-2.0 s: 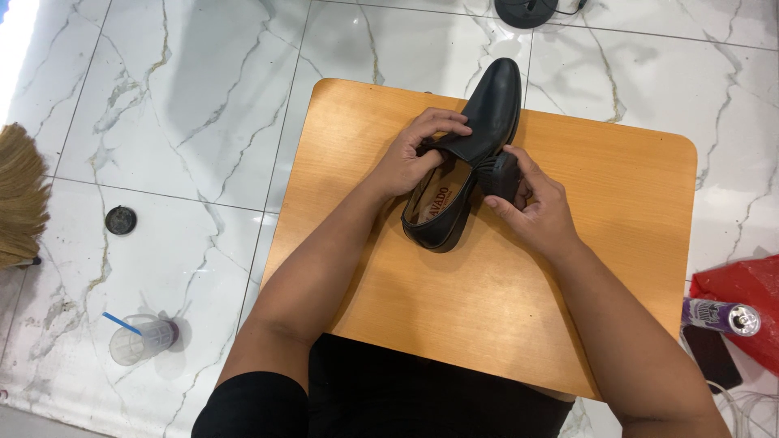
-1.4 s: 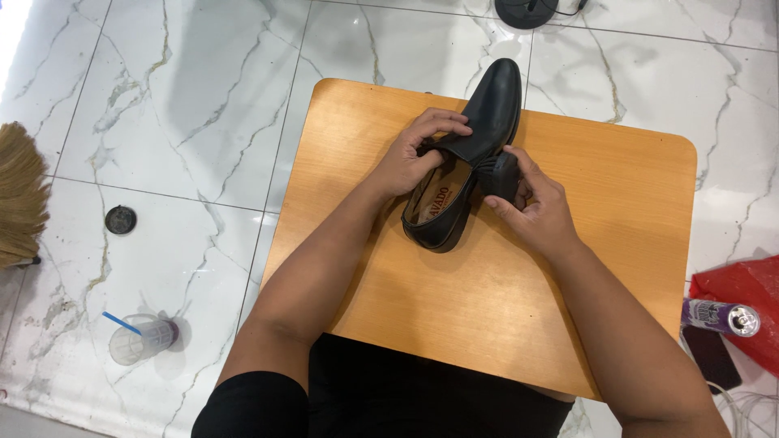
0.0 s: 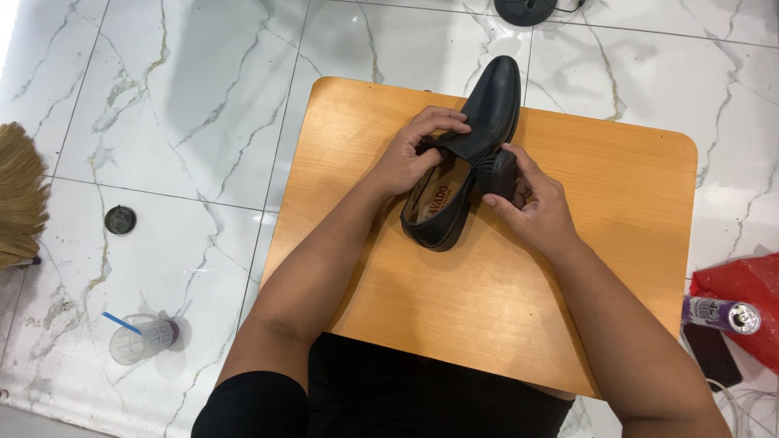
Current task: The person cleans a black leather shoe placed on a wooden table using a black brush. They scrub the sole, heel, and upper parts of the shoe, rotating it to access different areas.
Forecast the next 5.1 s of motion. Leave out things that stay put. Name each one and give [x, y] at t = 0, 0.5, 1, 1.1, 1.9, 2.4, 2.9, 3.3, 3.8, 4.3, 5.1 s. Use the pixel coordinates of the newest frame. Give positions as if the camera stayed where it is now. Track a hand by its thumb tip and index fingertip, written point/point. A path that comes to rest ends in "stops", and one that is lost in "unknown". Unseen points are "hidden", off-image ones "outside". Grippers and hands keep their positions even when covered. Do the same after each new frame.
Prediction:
black shoe brush: [498, 174] [498, 174] [498, 173] [498, 173] [497, 174] [496, 173] [497, 173] [496, 173] [485, 193] [515, 161] [491, 178]
left hand: [440, 155]/[468, 131] [440, 154]/[468, 130] [441, 154]/[467, 130] [442, 155]/[466, 131] [441, 157]/[467, 131] [440, 155]/[466, 131] [440, 155]/[466, 131] [440, 154]/[467, 130] [436, 153]/[465, 135] [429, 144]/[456, 136] [431, 146]/[456, 140]
right hand: [485, 199]/[506, 143] [486, 198]/[505, 145] [484, 198]/[505, 144] [485, 198]/[504, 142] [485, 198]/[504, 144] [484, 198]/[505, 144] [484, 199]/[504, 143] [484, 199]/[505, 144] [470, 222]/[484, 161] [492, 179]/[531, 127] [472, 202]/[499, 145]

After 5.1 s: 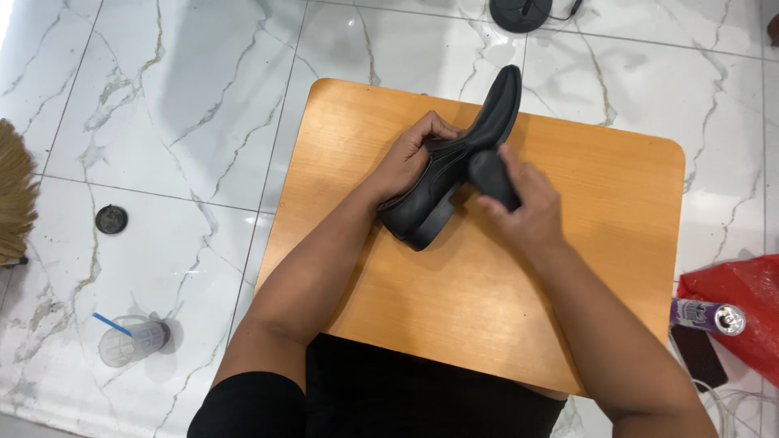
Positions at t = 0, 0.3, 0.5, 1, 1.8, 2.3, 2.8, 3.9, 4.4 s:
black shoe brush: [493, 179] [459, 224] [444, 236] [435, 257] [433, 256] [438, 248] stops
right hand: [473, 202]/[501, 146] [450, 251]/[449, 197] [437, 260]/[435, 209] [430, 278]/[420, 235] [427, 280]/[417, 237] [434, 274]/[424, 226] stops

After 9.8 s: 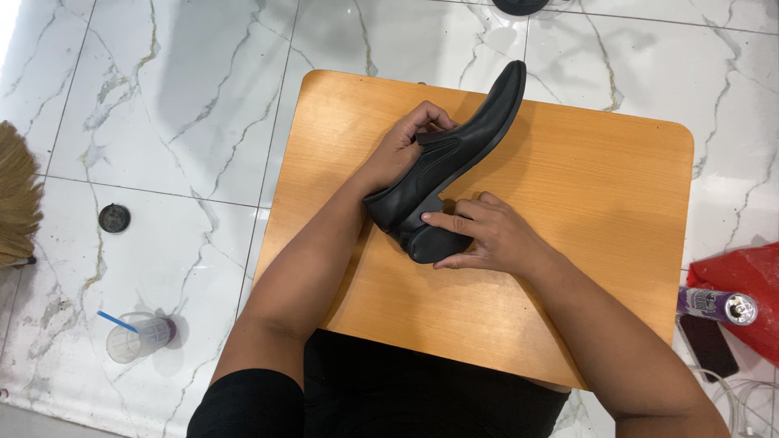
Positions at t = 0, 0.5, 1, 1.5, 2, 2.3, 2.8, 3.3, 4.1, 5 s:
black shoe brush: [437, 241] [437, 242] [437, 241] [437, 242] [472, 188] [500, 167] [468, 192] [443, 236] [441, 231] [464, 210]
left hand: [432, 135]/[448, 129] [428, 138]/[447, 129] [429, 139]/[446, 129] [432, 134]/[450, 128] [440, 136]/[450, 126] [433, 142]/[451, 132] [434, 146]/[455, 132] [435, 145]/[454, 137] [422, 152]/[448, 137] [452, 151]/[452, 139]
right hand: [435, 268]/[422, 216] [434, 267]/[422, 215] [435, 268]/[422, 217] [434, 269]/[423, 215] [454, 214]/[472, 156] [476, 189]/[508, 134] [455, 216]/[477, 164] [431, 256]/[436, 206] [434, 255]/[437, 200] [450, 233]/[461, 179]

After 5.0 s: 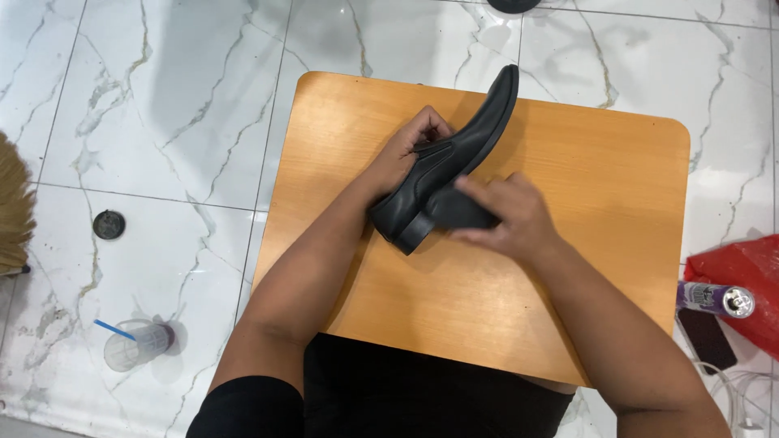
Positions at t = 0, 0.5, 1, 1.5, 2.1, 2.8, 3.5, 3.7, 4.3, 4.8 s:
black leather shoe: [448, 163] [448, 163] [448, 163] [444, 163] [444, 165] [449, 165] [446, 171] [446, 178] [449, 175] [454, 179]
black shoe brush: [461, 208] [499, 167] [470, 191] [478, 184] [460, 204] [459, 208] [475, 190] [516, 155] [462, 202] [510, 161]
left hand: [449, 149]/[448, 137] [449, 151]/[448, 137] [448, 152]/[444, 140] [440, 151]/[446, 139] [446, 150]/[446, 139] [456, 152]/[470, 119] [450, 151]/[456, 130] [454, 161]/[459, 140] [457, 159]/[463, 138] [460, 158]/[466, 139]
right hand: [448, 231]/[458, 177] [475, 196]/[505, 134] [450, 217]/[471, 164] [463, 216]/[484, 156] [447, 231]/[458, 173] [445, 234]/[458, 176] [455, 223]/[476, 164] [495, 175]/[521, 124] [457, 229]/[472, 176] [483, 181]/[521, 128]

